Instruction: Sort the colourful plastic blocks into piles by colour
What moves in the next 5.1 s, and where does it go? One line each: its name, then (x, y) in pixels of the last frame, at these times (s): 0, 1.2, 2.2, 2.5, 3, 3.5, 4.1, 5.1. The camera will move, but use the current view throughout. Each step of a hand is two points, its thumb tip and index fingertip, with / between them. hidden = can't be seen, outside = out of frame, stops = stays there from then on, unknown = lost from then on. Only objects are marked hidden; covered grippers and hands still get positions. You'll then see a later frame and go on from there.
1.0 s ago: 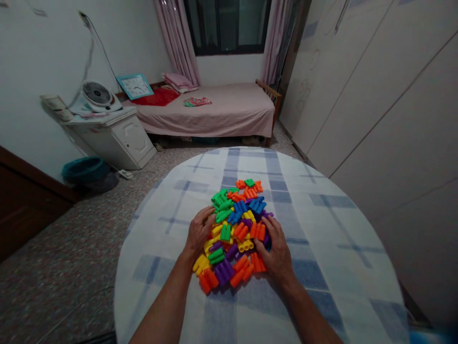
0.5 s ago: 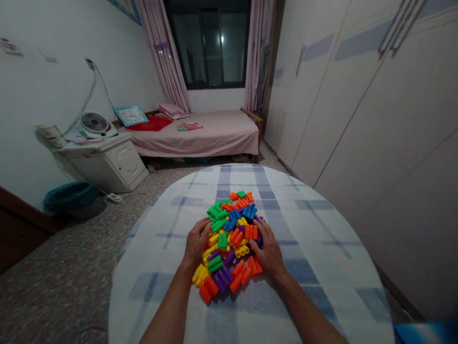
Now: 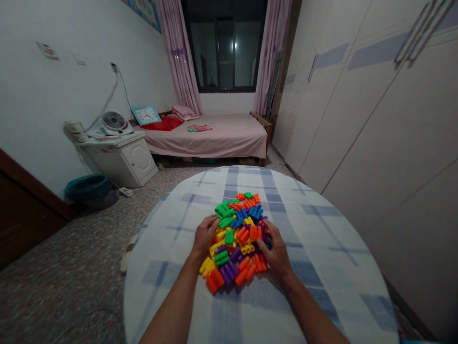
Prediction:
heap of colourful plastic blocks: (235, 243) (232, 241) (236, 244) (237, 244) (234, 243) (239, 226) stops
left hand: (218, 221)/(221, 219) (220, 226)/(223, 223) (211, 221)/(212, 218) (212, 221)/(213, 218) (220, 222)/(220, 214) (207, 215)/(212, 213) (210, 215)/(214, 213) (220, 206)/(220, 203)
right hand: (259, 239)/(262, 221) (251, 231)/(250, 217) unknown

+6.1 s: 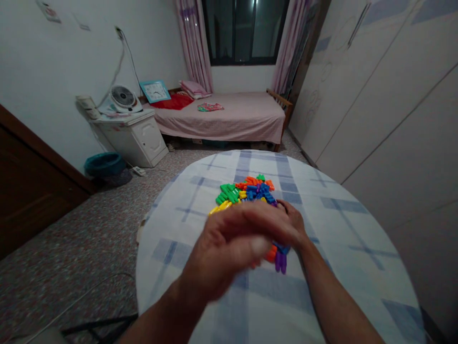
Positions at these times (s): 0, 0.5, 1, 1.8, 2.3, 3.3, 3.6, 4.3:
heap of colourful plastic blocks: (248, 195) (249, 216) stops
left hand: (238, 218)/(243, 212) (226, 202)/(227, 194) (224, 200)/(225, 193) (220, 194)/(222, 191) stops
right hand: (279, 204)/(275, 201) (264, 211)/(265, 196) (262, 206)/(261, 191) (272, 205)/(270, 192) (267, 206)/(269, 192) (281, 203)/(282, 192) (277, 202)/(280, 193) (274, 204)/(274, 196)

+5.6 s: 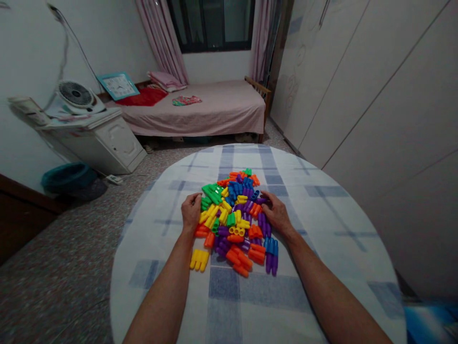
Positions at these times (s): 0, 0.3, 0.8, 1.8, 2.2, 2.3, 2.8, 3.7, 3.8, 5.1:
small purple block: (263, 201) (266, 192) (290, 171) stops
purple three-peg block: hidden hidden hidden hidden hidden hidden (262, 197) (273, 186) (281, 184) (276, 185)
blue three-peg block: hidden hidden hidden hidden hidden hidden (266, 206) (272, 201) (273, 200) (265, 199)
right hand: (264, 206)/(259, 193) (266, 199)/(266, 191) (271, 198)/(269, 187) (263, 201)/(257, 195) (252, 203)/(247, 194) (249, 203)/(244, 197) (273, 195)/(268, 193) (268, 201)/(262, 196) (276, 193)/(272, 189) (264, 227)/(263, 215)

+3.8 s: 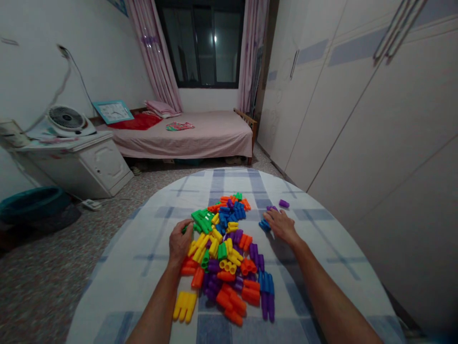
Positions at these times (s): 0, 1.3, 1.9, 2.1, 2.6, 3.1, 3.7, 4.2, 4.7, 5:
pair of purple blocks: (257, 256) (256, 257) (270, 230) (284, 218) stops
handful of purple blocks: hidden (236, 238) (236, 238) (236, 238) (236, 238) (237, 239) (238, 241) (238, 243) (276, 211) (291, 215)
right hand: (267, 217)/(263, 214) (257, 258)/(255, 243) (270, 235)/(267, 227) (281, 220)/(282, 211) (281, 216)/(281, 212) (245, 240)/(238, 236) (241, 244)/(231, 235) (241, 240)/(233, 238) (273, 209)/(271, 207) (288, 212)/(288, 210)

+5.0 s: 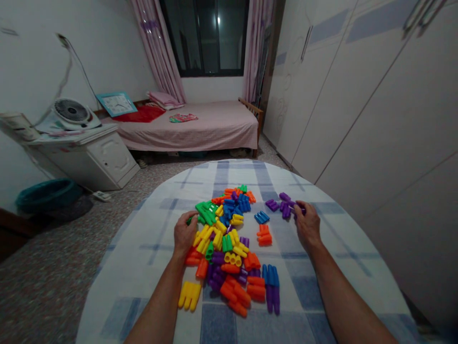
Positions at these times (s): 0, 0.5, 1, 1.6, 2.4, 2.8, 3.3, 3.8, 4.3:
purple three-peg block: (272, 204) (272, 204) (279, 202) (285, 202) stops
blue three-peg block: (262, 218) (262, 218) (262, 218) (261, 217) (257, 207) (248, 209) (246, 210) hidden hidden
orange peg block: (263, 230) (263, 230) (263, 230) (263, 231) (252, 234) stops
right hand: (296, 205)/(295, 202) (279, 210)/(275, 200) (278, 212)/(273, 204) (264, 219)/(260, 213) (257, 209)/(251, 202) (248, 214)/(244, 204) (247, 215)/(243, 206) (246, 216)/(241, 207) (248, 219)/(241, 210)

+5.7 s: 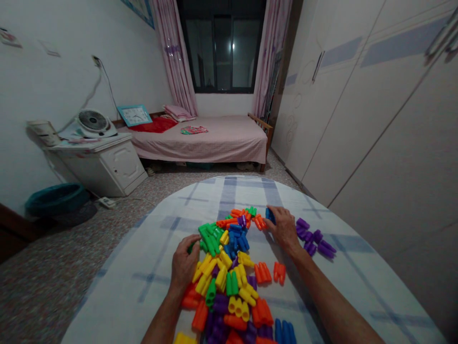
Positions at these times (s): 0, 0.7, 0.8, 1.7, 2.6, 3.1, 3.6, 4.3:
small purple block: (242, 222) (242, 222) (242, 222) (254, 226) (297, 233) (296, 236) stops
handful of blue blocks: (243, 243) (243, 243) (243, 243) (243, 243) (243, 243) (243, 243) (244, 241) (256, 245)
right hand: (266, 219)/(267, 208) (273, 220)/(273, 208) (271, 216)/(271, 205) (254, 231)/(248, 225) (300, 231)/(295, 227) (285, 238)/(281, 234) (246, 250)/(237, 230) (260, 249)/(252, 241)

